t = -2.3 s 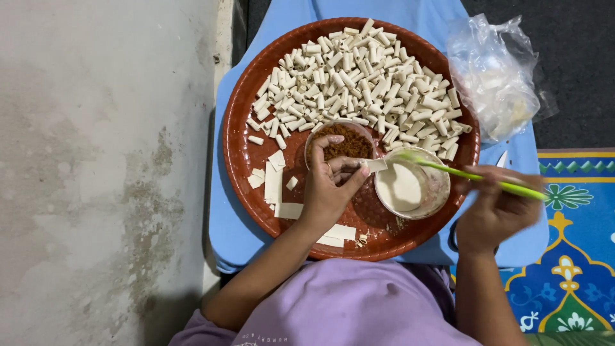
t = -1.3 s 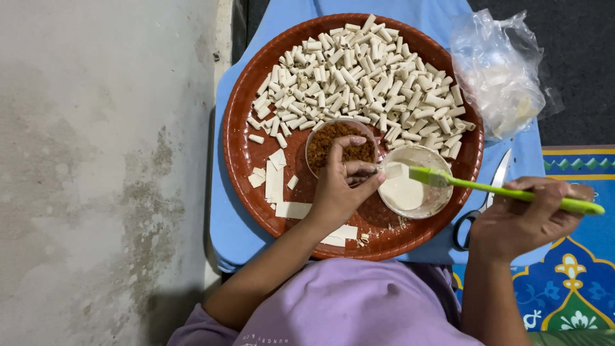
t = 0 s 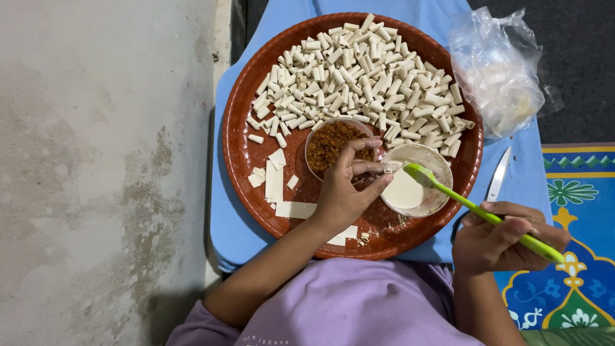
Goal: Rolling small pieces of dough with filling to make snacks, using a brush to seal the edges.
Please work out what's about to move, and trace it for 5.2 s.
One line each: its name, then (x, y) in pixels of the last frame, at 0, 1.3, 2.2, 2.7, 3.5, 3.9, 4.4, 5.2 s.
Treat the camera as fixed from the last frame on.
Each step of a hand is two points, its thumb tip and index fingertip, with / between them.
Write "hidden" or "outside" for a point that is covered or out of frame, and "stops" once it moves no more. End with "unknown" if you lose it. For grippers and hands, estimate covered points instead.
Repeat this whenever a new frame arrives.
green silicone brush: (482, 212) (453, 178) stops
small white dough wrapper: (389, 166) (362, 154) (362, 157) stops
left hand: (388, 182)/(375, 144) (359, 163)/(331, 136) (360, 164)/(321, 136) (357, 163)/(318, 134) (356, 164)/(316, 132) (352, 161)/(319, 132) (352, 161)/(322, 133) (350, 158)/(327, 134)
right hand: (525, 226)/(528, 222) (373, 159)/(375, 163) (367, 164)/(367, 156) (364, 171)/(366, 153) (366, 167)/(369, 156) (363, 169)/(365, 154) (361, 171)/(360, 154) (369, 166)/(373, 164)

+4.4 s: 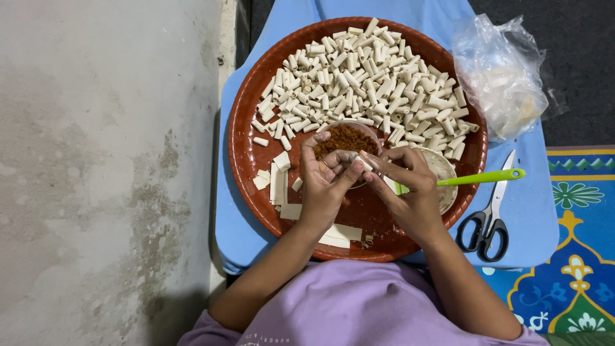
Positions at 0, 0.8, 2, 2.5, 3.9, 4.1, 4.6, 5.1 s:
white dough wrapper strip: (345, 232) (345, 232) (345, 232) (345, 232) (339, 174) (337, 161) (337, 149) (311, 142)
left hand: (357, 163)/(326, 136) (354, 160)/(331, 137) (414, 101)/(423, 92) (260, 153)/(257, 153) (342, 192)/(338, 159) (346, 191)/(339, 151) (340, 185)/(335, 141) (313, 165)/(310, 130)
right hand: (365, 174)/(364, 157) (373, 169)/(377, 167) (435, 166)/(460, 163) (428, 166)/(452, 168) (383, 181)/(350, 168) (370, 179)/(340, 157) (367, 183)/(346, 162) (389, 149)/(381, 140)

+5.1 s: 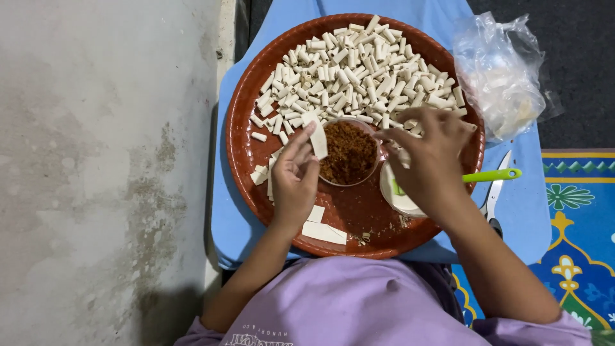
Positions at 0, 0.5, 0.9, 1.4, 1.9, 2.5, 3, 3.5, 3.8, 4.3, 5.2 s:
white dough wrapper strip: (315, 135) (313, 138) (314, 138) (314, 139) (298, 131) (280, 149) (318, 128) (330, 143) (337, 150) (337, 152) (331, 148)
clear tub of brown filling: (346, 152) (346, 152) (346, 152) (346, 152) (343, 151) (339, 171) (344, 171) stops
left hand: (316, 159)/(313, 124) (312, 160)/(307, 129) (312, 162)/(310, 130) (311, 163)/(307, 131) (313, 163)/(289, 112) (307, 189)/(277, 139) (324, 174)/(317, 125) (322, 171)/(326, 139) (328, 174)/(332, 144) (338, 169)/(333, 139) (336, 169)/(327, 141)
right hand: (391, 145)/(383, 136) (343, 165)/(348, 154) (345, 161)/(350, 157) (351, 154)/(354, 150) (348, 158)/(353, 154) (351, 171)/(353, 166) (345, 176)/(347, 177) (366, 162)/(366, 157) (352, 168)/(353, 167) (353, 166)/(353, 171) (364, 165)/(351, 172)

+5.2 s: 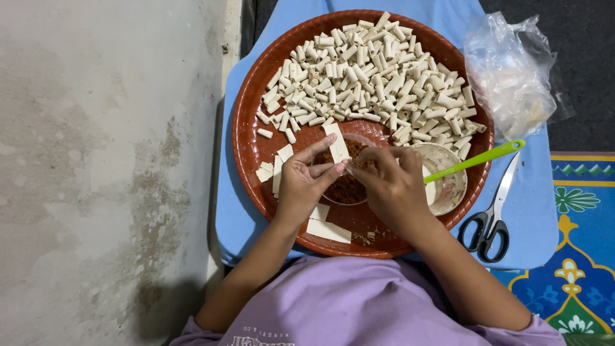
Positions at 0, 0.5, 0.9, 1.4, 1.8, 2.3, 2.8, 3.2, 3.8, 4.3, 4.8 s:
white dough wrapper strip: (337, 146) (340, 152) (339, 151) (341, 150) (341, 150) (343, 155) (344, 152) (346, 152) stops
left hand: (341, 167)/(332, 139) (342, 169)/(332, 140) (343, 168)/(333, 140) (342, 169)/(335, 142) (345, 169)/(337, 141) (345, 171)/(340, 144) (345, 171)/(340, 144) (339, 172)/(343, 144) (340, 170)/(340, 145) (339, 168)/(339, 145) (349, 173)/(347, 150)
right hand: (370, 163)/(356, 171) (368, 174)/(361, 168) (362, 174)/(358, 174) (365, 169)/(361, 172) (367, 168)/(361, 173) (363, 177)/(365, 178) (358, 173)/(361, 175) (357, 179)/(359, 173) (356, 179)/(357, 173) (358, 168)/(361, 165) (357, 177)/(388, 138)

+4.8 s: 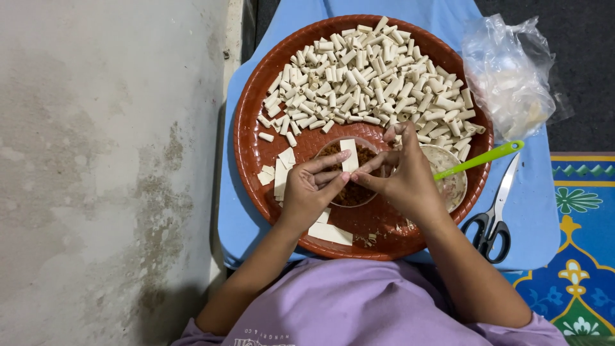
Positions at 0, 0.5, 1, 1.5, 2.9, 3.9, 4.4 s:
white dough wrapper strip: (349, 156) (345, 155) (348, 156) (347, 158) (347, 160) (356, 165) (365, 160)
left hand: (349, 175)/(346, 152) (342, 171)/(339, 152) (347, 172)/(345, 156) (346, 170)/(344, 156) (346, 171)/(343, 162) (342, 169)/(286, 129) (357, 166)/(341, 133)
right hand: (357, 178)/(386, 140) (358, 176)/(355, 173) (350, 172)/(374, 143) (360, 172)/(380, 138) (354, 171)/(387, 130) (356, 171)/(393, 127) (474, 153)/(554, 131)

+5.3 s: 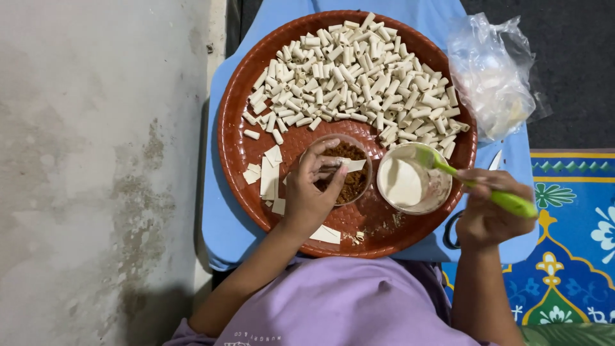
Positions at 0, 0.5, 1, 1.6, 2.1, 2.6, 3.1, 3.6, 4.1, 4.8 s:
green silicone brush: (469, 179) (504, 184) (486, 181) (494, 177) (495, 179) (495, 182) (458, 170) stops
white dough wrapper strip: (354, 165) (366, 170) (392, 170) (396, 169) (396, 169) (394, 168) (368, 166) (349, 158) stops
left hand: (346, 172)/(334, 142) (357, 176)/(343, 141) (382, 175)/(368, 141) (386, 176)/(374, 141) (386, 177)/(374, 141) (380, 175)/(367, 141) (360, 179)/(344, 145) (346, 169)/(324, 143) (349, 174)/(318, 145) (345, 171)/(312, 142)
right hand: (477, 183)/(493, 185) (557, 181)/(550, 188) (535, 170)/(532, 181) (543, 166)/(545, 172) (553, 175)/(547, 177) (542, 172)/(539, 180) (433, 173)/(458, 160) (365, 170)/(362, 173) (358, 169)/(363, 168) (356, 175)/(357, 165)

